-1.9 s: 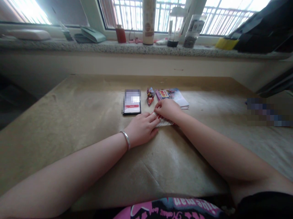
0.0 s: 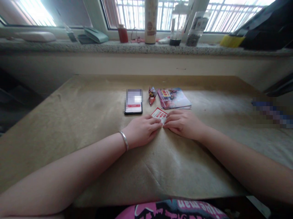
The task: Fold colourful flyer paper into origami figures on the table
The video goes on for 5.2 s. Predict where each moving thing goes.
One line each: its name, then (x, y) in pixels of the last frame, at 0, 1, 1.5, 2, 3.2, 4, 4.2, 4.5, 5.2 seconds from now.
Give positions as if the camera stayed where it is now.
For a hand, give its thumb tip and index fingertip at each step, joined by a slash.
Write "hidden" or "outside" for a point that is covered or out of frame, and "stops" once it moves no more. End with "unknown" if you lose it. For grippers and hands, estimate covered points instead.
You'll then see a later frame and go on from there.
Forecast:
left hand: (158, 131)/(163, 126) (158, 131)/(163, 126) (157, 131)/(164, 127) (157, 131)/(163, 126) (153, 132)/(160, 129) (141, 129)/(144, 134) (138, 129)/(142, 134) (133, 129)/(139, 133) (140, 125)/(139, 127)
right hand: (168, 127)/(163, 129) (181, 125)/(176, 128) (190, 125)/(187, 128) (185, 120)/(180, 122) (172, 128)/(163, 129) (173, 127)/(163, 129) (173, 127)/(163, 129) (173, 127)/(163, 129) (170, 128)/(163, 130)

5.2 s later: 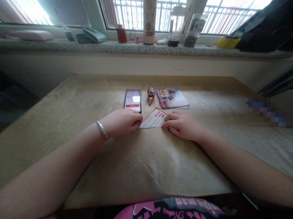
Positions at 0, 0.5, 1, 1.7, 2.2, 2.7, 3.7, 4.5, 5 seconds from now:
left hand: (139, 124)/(138, 126) (153, 126)/(153, 124) (152, 124)/(150, 124) (155, 124)/(151, 125) (153, 123)/(149, 124) (152, 122)/(149, 124) (154, 123)/(151, 124) (156, 123)/(151, 125) (153, 122)/(149, 124)
right hand: (169, 127)/(163, 129) (165, 125)/(160, 122) (164, 123)/(165, 125) (164, 123)/(164, 125) (172, 122)/(171, 124) (181, 118)/(180, 120) (179, 116)/(179, 117) (166, 126)/(169, 126) (171, 124)/(173, 125)

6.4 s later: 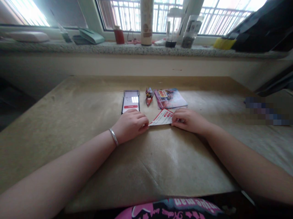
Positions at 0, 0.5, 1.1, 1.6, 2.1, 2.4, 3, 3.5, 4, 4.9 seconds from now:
red-bordered printed flyer sheet: (164, 119) (163, 122) (159, 126) (160, 129) (159, 128) (158, 125) (157, 124) (158, 122) (162, 121) (162, 124)
left hand: (149, 125)/(145, 126) (145, 120)/(143, 121) (147, 125)/(153, 117) (147, 133)/(156, 126) (150, 132)/(152, 132) (151, 128)/(149, 129) (153, 132)/(152, 124) (151, 130)/(152, 130) (153, 130)/(157, 126) (146, 128)/(147, 127)
right hand: (172, 124)/(174, 125) (172, 128)/(173, 129) (167, 125)/(166, 128) (168, 126)/(165, 127) (168, 123)/(165, 125) (165, 133)/(164, 130) (163, 133)/(162, 132) (166, 126)/(165, 126) (171, 119)/(163, 118) (178, 126)/(172, 128)

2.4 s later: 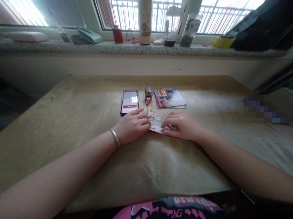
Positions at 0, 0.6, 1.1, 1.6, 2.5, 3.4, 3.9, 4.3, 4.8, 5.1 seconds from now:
left hand: (150, 127)/(148, 129) (152, 132)/(151, 124) (150, 129)/(151, 130) (151, 130)/(156, 126) (145, 127)/(146, 126) (142, 126)/(143, 127) (140, 126)/(143, 126) (152, 142)/(159, 126) (153, 140)/(158, 125) (150, 134)/(157, 131)
right hand: (164, 133)/(162, 129) (162, 132)/(161, 132) (165, 126)/(164, 125) (170, 119)/(162, 118) (177, 125)/(171, 127) (176, 134)/(158, 126) (172, 129)/(162, 128) (172, 132)/(163, 132) (169, 129)/(159, 127) (171, 130)/(164, 131)

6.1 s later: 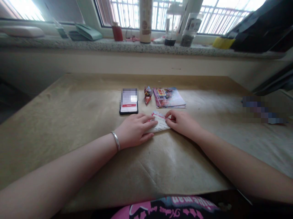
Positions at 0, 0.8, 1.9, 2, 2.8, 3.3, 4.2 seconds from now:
red-bordered printed flyer sheet: (160, 123) (159, 122) (157, 125) (157, 126) (157, 128) stops
left hand: (153, 134)/(158, 123) (155, 132)/(158, 120) (157, 119)/(155, 120) (157, 119)/(156, 120) (157, 119)/(154, 121) (156, 121)/(154, 123) (156, 122)/(154, 125)
right hand: (167, 120)/(166, 119) (162, 118)/(162, 115) (158, 120)/(158, 119) stops

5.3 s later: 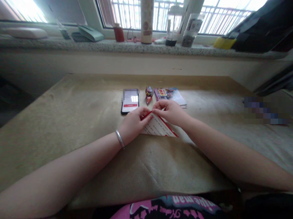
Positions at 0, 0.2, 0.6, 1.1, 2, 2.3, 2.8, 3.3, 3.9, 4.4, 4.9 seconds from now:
red-bordered printed flyer sheet: (157, 126) (158, 125) (161, 123) (161, 121) (161, 121) (161, 121) (158, 120) (158, 120) (159, 120) (160, 120) (161, 120)
left hand: (153, 116)/(151, 114) (152, 121)/(154, 112) (158, 129)/(159, 121) (157, 129)/(159, 120) (149, 134)/(159, 130) (149, 134)/(159, 130) (149, 133)/(159, 130) (146, 133)/(159, 130) (147, 132)/(159, 131) stops
right hand: (152, 110)/(153, 112) (154, 109)/(155, 110) (154, 111)/(155, 113) (155, 109)/(155, 111) (155, 109)/(155, 110) (155, 109)/(155, 110) (160, 121)/(158, 121) (165, 129)/(157, 129) (169, 128)/(163, 131) (176, 128)/(171, 131) (181, 129)/(176, 131)

